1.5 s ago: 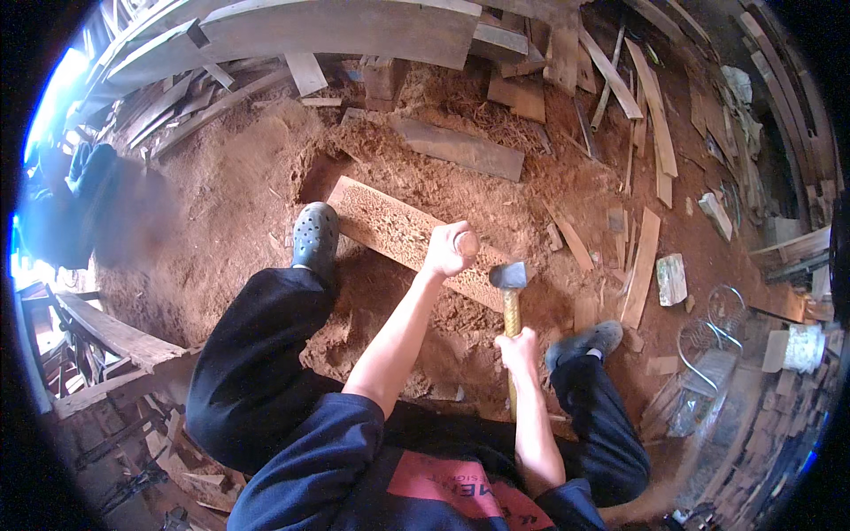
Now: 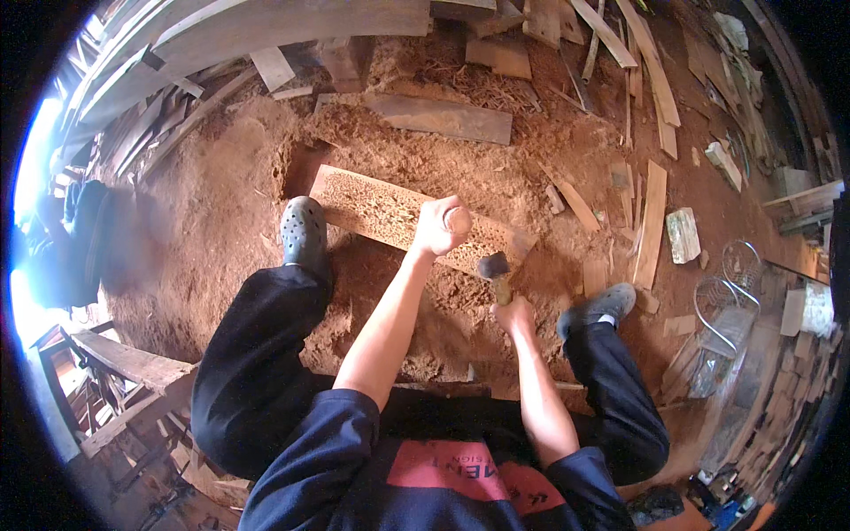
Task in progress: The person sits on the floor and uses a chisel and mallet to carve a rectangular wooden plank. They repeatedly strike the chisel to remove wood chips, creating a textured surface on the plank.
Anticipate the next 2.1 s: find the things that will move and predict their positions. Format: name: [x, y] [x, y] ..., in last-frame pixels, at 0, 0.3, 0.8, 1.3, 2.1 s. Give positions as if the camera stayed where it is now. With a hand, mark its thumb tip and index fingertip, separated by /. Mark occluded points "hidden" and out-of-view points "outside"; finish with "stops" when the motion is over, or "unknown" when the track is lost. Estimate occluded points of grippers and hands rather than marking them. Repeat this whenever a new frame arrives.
wooden-handled chisel: [456, 220] [422, 194] [413, 188] [457, 214] [480, 223]
metal-headed mallet with yellow handle: [499, 283] [495, 279] [492, 278] [495, 280] [529, 250]
left hand: [465, 230]/[460, 216] [431, 207]/[430, 194] [446, 200]/[443, 191] [471, 226]/[467, 217] [490, 240]/[486, 223]
right hand: [496, 304]/[508, 306] [500, 301]/[507, 305] [498, 302]/[505, 303] [487, 302]/[495, 309] [506, 281]/[518, 289]

